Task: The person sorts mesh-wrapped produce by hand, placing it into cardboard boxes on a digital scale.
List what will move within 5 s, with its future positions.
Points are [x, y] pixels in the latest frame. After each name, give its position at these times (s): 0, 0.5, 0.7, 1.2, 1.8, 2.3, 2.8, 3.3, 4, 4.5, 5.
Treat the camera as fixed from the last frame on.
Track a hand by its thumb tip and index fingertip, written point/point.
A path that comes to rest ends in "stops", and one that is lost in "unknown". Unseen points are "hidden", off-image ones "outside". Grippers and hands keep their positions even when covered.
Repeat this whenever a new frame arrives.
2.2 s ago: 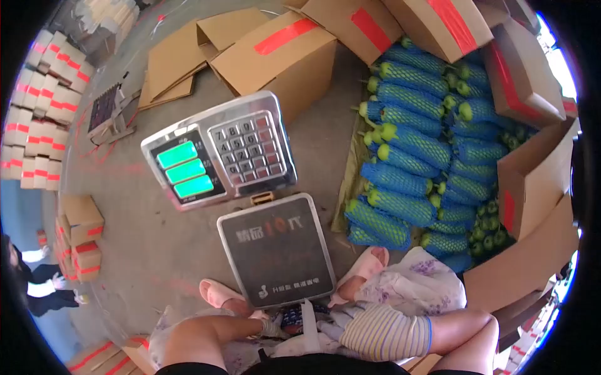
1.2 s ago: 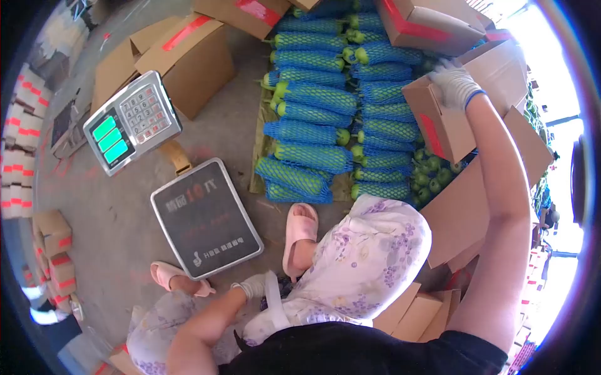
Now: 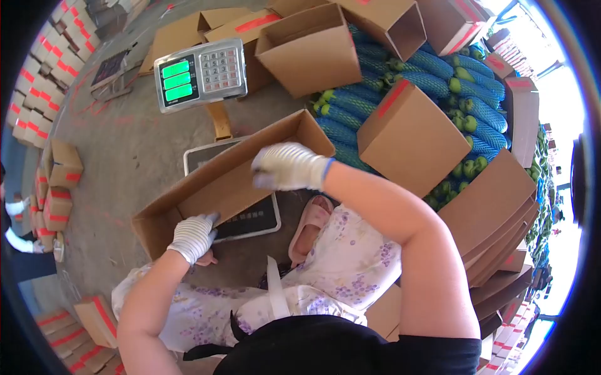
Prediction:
long open cardboard box: [230, 183] [230, 187] [230, 190] [234, 186] [231, 195] [235, 190] [225, 190] [203, 199] [193, 202] [197, 206] [190, 210]
cardboard box with red tape: [411, 139] [411, 139] [411, 139] [411, 139] [411, 139] [411, 139] [411, 139] [391, 156] hidden hidden hidden
green gourd in blue mesh: [351, 103] [351, 103] [351, 103] [352, 112] [348, 118] [381, 103] [238, 196] [257, 190] stops
left hand: [216, 234]/[213, 208] [192, 233]/[199, 222] [191, 232]/[198, 223] [199, 231]/[198, 211] [223, 238]/[223, 225] [224, 233]/[221, 214] [216, 228]/[218, 220] [220, 224]/[220, 215] [219, 224]/[221, 221] stops
right hand: [262, 178]/[262, 170] [358, 116]/[358, 110] [356, 120]/[363, 102] [361, 123]/[368, 104] [340, 127]/[348, 104] [370, 121]/[377, 85] [251, 204]/[235, 186] [340, 146]/[347, 140] [358, 191]/[368, 194] [383, 150]/[383, 156] [298, 217]/[295, 192]

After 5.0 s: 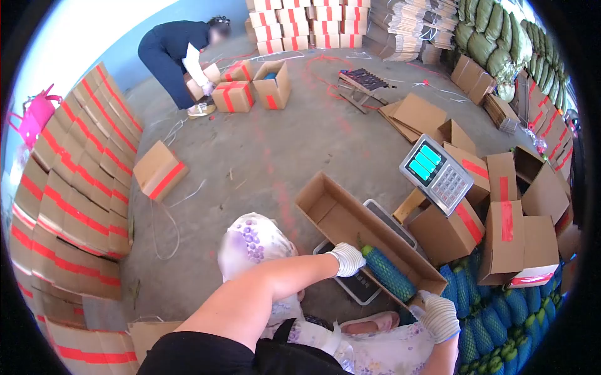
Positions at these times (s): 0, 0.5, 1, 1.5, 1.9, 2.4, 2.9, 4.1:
right hand: [413, 309]/[423, 296] [398, 297]/[404, 280] unknown

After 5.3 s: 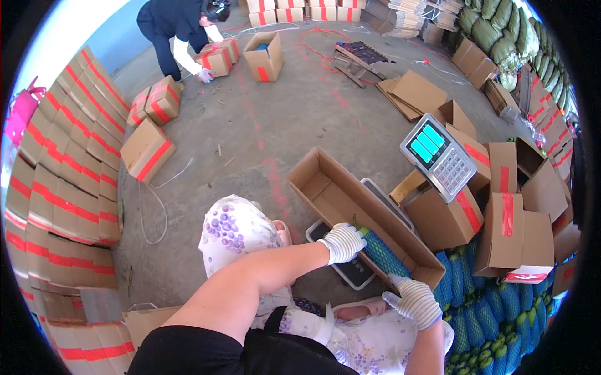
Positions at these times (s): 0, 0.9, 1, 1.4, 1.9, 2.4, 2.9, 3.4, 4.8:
long open cardboard box: [365, 221] [367, 218] [367, 221] [369, 221] [365, 226] [367, 229] [366, 231] [362, 235] [361, 230]
right hand: [385, 296]/[394, 276] [387, 327]/[398, 290] [383, 361]/[396, 320] [327, 359]/[326, 333] [288, 351]/[286, 335] [294, 357]/[296, 347] [451, 288]/[458, 280] [431, 315]/[442, 307] [416, 294]/[416, 294]

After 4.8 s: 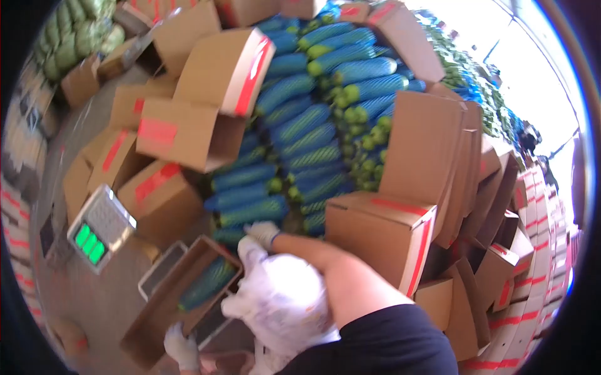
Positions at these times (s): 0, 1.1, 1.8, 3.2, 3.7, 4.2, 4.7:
green gourd in blue mesh: [252, 212] [259, 221] [146, 315] [164, 326] stops
green gourd in blue mesh: [244, 195] [244, 195] [244, 195] [244, 195] [249, 211] [197, 297] [191, 304]
left hand: [193, 334]/[181, 324] [187, 335]/[173, 319] [152, 332]/[124, 313] [177, 337]/[169, 323] [180, 339]/[168, 324] [186, 353]/[170, 339] [186, 332]/[169, 314]
right hand: [248, 237]/[251, 233] [262, 226]/[262, 215] [212, 216]/[212, 210] [274, 212]/[279, 201] [285, 202]/[271, 195] [202, 296]/[198, 278] [201, 291]/[192, 285]

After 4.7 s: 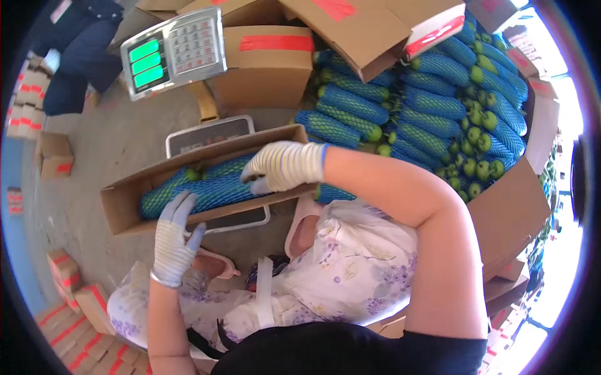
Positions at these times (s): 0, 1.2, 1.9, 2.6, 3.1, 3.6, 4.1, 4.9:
long open cardboard box: [211, 180] [211, 180] [211, 180] [201, 173] [211, 175] stops
green gourd in blue mesh: [354, 103] [348, 122] [159, 177] [161, 179] [181, 167] [183, 176] [155, 187] [95, 244]
green gourd in blue mesh: [347, 121] [347, 121] [347, 121] [347, 121] [347, 121] [347, 121] [348, 115] [233, 173]
left hand: [200, 229]/[195, 198] [117, 241]/[102, 218] [100, 254]/[85, 234] [127, 239]/[122, 204] [153, 194]/[151, 167] [164, 199]/[158, 169] [130, 213]/[121, 177] [101, 276]/[71, 257]
right hand: [258, 194]/[247, 179] [381, 154]/[381, 127] [181, 184]/[189, 174] [296, 162]/[329, 153] [364, 145]/[375, 141] [371, 136]/[376, 119] [370, 139]/[377, 117] [270, 188]/[266, 166]

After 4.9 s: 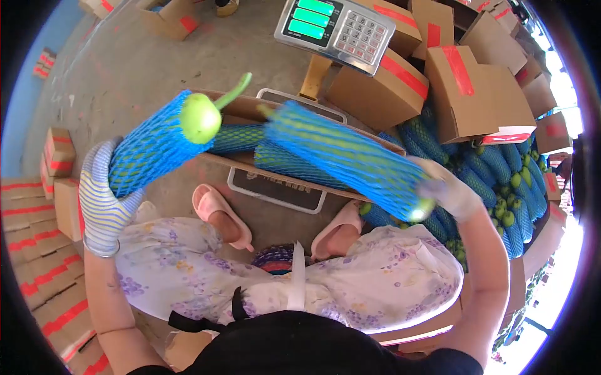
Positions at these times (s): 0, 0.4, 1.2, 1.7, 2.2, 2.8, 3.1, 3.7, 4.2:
long open cardboard box: [286, 145] [286, 145] [286, 145] [277, 138] [156, 168] [134, 172] [108, 140] [101, 140] [101, 140]
cardboard box with red tape: [458, 92] [458, 92] [458, 92] [458, 92] [458, 92] [458, 92] [458, 92] [461, 94] [339, 39]
green gourd in blue mesh: [161, 142] [162, 157] [418, 140] hidden hidden hidden hidden hidden hidden
green gourd in blue mesh: [347, 159] [272, 123] [98, 152] stops
left hand: [133, 183]/[110, 139] [136, 195]/[117, 152] [241, 176]/[260, 121] [183, 158]/[175, 152] [134, 251]/[130, 255] [158, 211]/[158, 220] [114, 164]/[108, 158] [104, 190]/[100, 177] [126, 216]/[121, 189]
right hand: [414, 190]/[394, 171] [321, 164]/[328, 147] [423, 188]/[444, 157] [378, 177]/[378, 181] [198, 97]/[203, 97] [303, 190]/[308, 179] [382, 163]/[386, 147] [478, 132]/[484, 120] [416, 222]/[412, 206]

